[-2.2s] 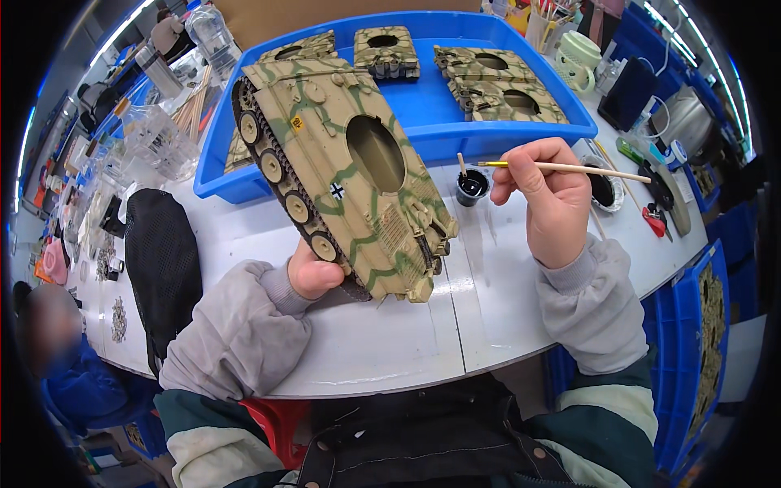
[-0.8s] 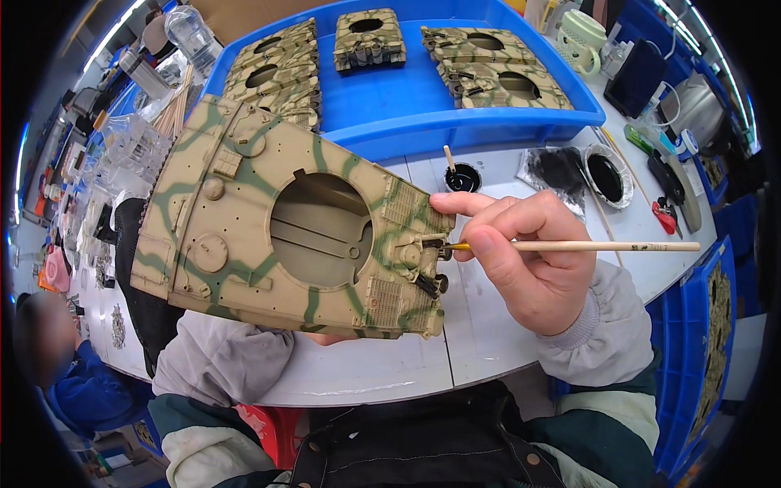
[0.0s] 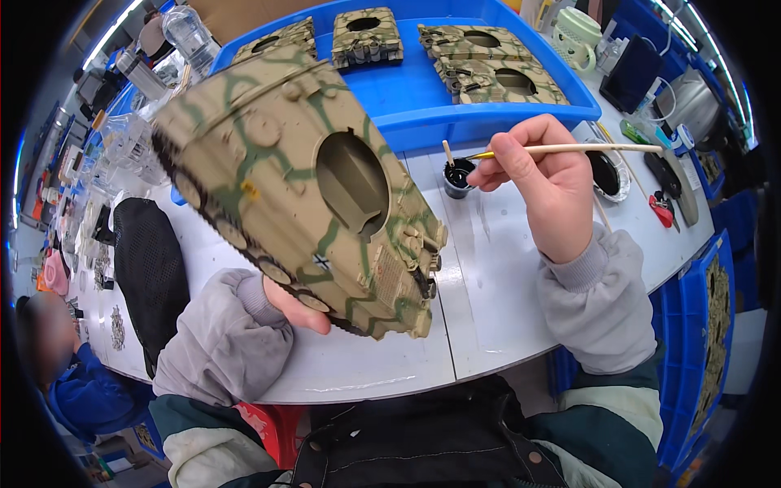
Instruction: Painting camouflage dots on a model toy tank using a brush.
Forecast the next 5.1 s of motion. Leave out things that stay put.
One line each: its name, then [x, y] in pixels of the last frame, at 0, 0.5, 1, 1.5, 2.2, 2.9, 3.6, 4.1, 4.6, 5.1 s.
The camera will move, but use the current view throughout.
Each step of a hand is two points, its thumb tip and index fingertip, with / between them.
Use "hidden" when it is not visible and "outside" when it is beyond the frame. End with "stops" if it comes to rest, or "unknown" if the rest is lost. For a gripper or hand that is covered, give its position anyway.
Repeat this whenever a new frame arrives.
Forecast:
camouflage model tank hull: [315, 195] [339, 182] [340, 183] [341, 183] [330, 189] [331, 190] [328, 194] [328, 194] [326, 193] [320, 194]
wooden-handled paintbrush: [564, 148] [527, 126] [523, 129] [562, 235] [562, 271] stops
left hand: [315, 344]/[359, 289] [235, 265]/[328, 208] unknown
right hand: [503, 135]/[504, 149] [471, 146]/[487, 163] [470, 150]/[487, 165] [481, 241]/[487, 242] [447, 278]/[468, 266] [441, 276]/[466, 262] [447, 271]/[458, 264] [438, 281]/[464, 263] [441, 280]/[468, 269] [446, 268]/[463, 267]

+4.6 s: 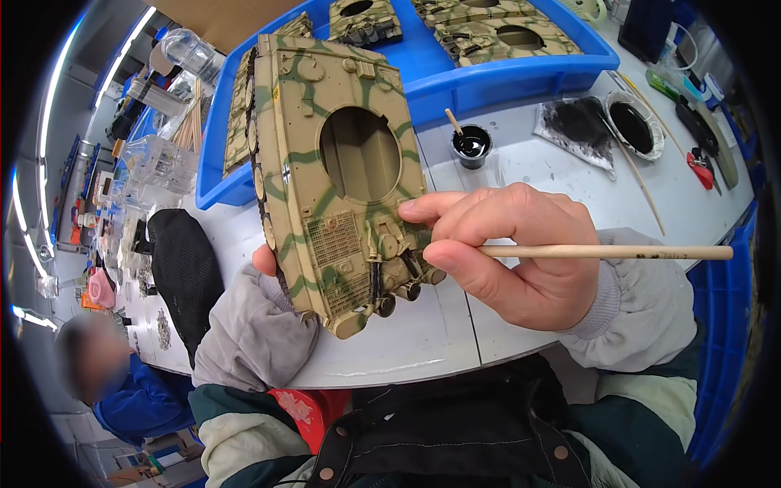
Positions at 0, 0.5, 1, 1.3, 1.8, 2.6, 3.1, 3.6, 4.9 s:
camouflage model tank hull: [339, 181] [335, 182] [336, 182] [339, 182] [346, 176] [356, 172] [361, 169] [347, 168] [337, 173]
wooden-handled paintbrush: [574, 251] [576, 248] [579, 247] [576, 254] [568, 107] [540, 86] [559, 84] [555, 189] [573, 219]
left hand: [230, 252]/[295, 225] [228, 257]/[282, 235] [228, 257]/[284, 234] [230, 252]/[302, 217] [231, 250]/[306, 228] unknown
right hand: [430, 261]/[462, 247] [440, 247]/[457, 244] [442, 250]/[459, 252] [443, 251]/[455, 254] [483, 112]/[499, 135] [479, 111]/[497, 130] [487, 102]/[503, 122] [462, 201]/[485, 208] [442, 240]/[461, 244]

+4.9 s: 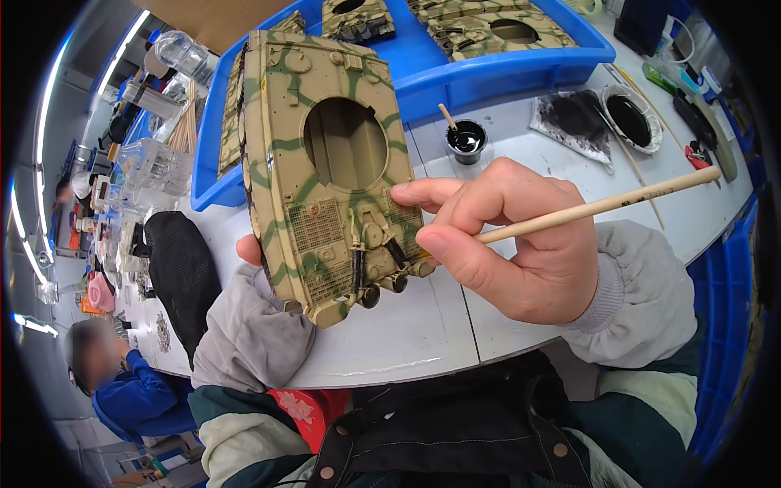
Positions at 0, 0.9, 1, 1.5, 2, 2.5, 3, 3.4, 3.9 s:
wooden-handled paintbrush: [570, 215] [569, 221] [570, 220] [567, 225] [569, 253] [569, 256] [569, 257] [569, 261] [567, 264]
left hand: [220, 245]/[281, 203] [214, 245]/[284, 195] [210, 245]/[287, 194] [219, 240]/[287, 186] [211, 236]/[282, 188] [207, 241]/[293, 183] [208, 238]/[289, 182] [207, 235]/[282, 187] [207, 230]/[272, 194]
right hand: [436, 238]/[455, 241] [433, 240]/[453, 246] [435, 239]/[455, 246] [437, 248]/[455, 246] [434, 257]/[450, 251] [432, 261]/[450, 254] [429, 260]/[448, 252] [431, 259]/[451, 256] [431, 265]/[449, 258]

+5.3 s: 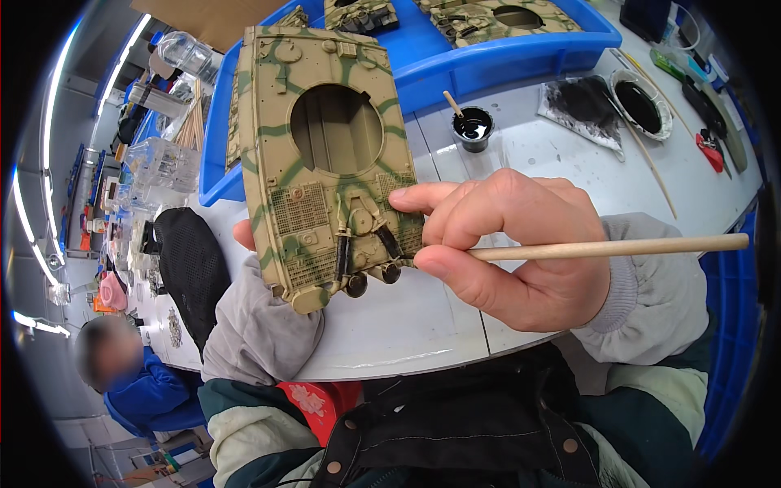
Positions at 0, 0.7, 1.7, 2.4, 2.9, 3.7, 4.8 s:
camouflage model tank hull: [328, 161] [330, 160] [330, 161] [290, 193] [327, 267] [357, 265] [376, 307]
wooden-handled paintbrush: [578, 249] [581, 246] [580, 247] [571, 104] [552, 65] [530, 62] [598, 150]
left hand: [218, 233]/[292, 177] [223, 234]/[293, 183] [223, 232]/[291, 184] [243, 201]/[310, 167] [299, 163]/[342, 147] [303, 163]/[353, 137] [368, 296]/[321, 270]
right hand: [435, 253]/[453, 246] [438, 243]/[454, 241] [439, 245]/[455, 243] [489, 104]/[481, 102] [478, 79]/[497, 99] [476, 96]/[500, 110] [512, 152]/[512, 160]

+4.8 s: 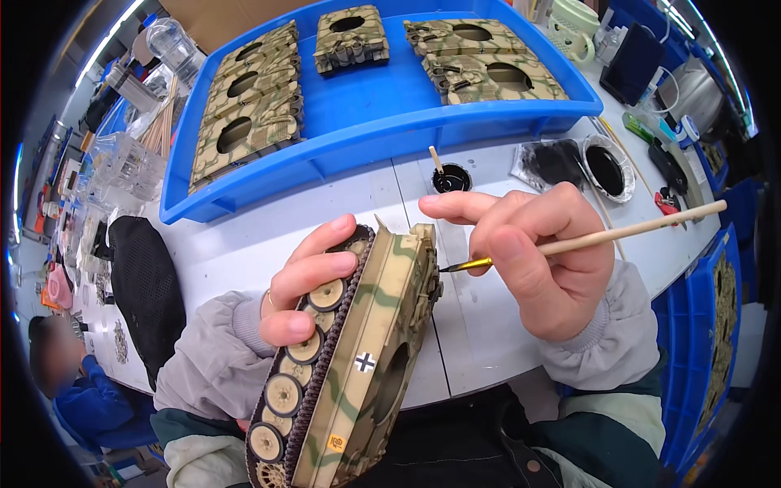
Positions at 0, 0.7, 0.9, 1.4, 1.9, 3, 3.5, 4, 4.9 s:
wooden-handled paintbrush: [583, 240] [573, 282] [570, 281] [568, 289] [567, 282] [566, 282] [567, 279] stops
left hand: [341, 346]/[303, 325] [338, 360]/[298, 332] [353, 354]/[298, 324] [342, 350]/[295, 327] [341, 344]/[303, 326] [347, 348]/[308, 329] [335, 353]/[319, 324] [331, 355]/[316, 334] [337, 344]/[308, 329]
right hand: [507, 234]/[505, 240] [479, 268]/[482, 271] [477, 264]/[480, 267] [468, 267]/[472, 270] [466, 260]/[472, 266] [460, 270]/[469, 275] [463, 265]/[468, 271] [461, 270]/[469, 271] [459, 273]/[466, 274]

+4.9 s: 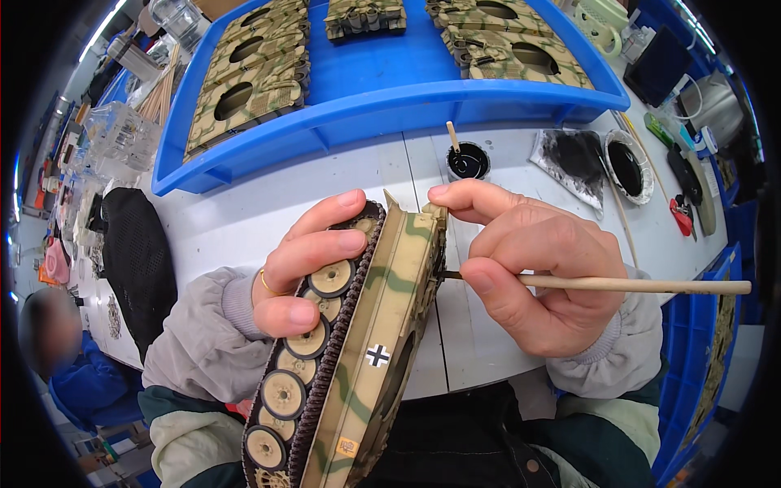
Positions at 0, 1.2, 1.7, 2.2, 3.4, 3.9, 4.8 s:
camouflage model tank hull: [355, 345] [329, 336] [329, 336] [330, 335] [325, 335] [331, 335] hidden
wooden-handled paintbrush: [594, 283] [605, 280] [600, 282] [600, 282] [602, 275] [608, 266] [605, 278]
left hand: [332, 335]/[301, 322] [318, 327]/[276, 264] unknown
right hand: [475, 268]/[483, 271] [481, 270]/[496, 272] [477, 268]/[490, 276] [477, 271]/[491, 278] [485, 264]/[496, 272] [505, 249]/[512, 254] [488, 249]/[492, 246]

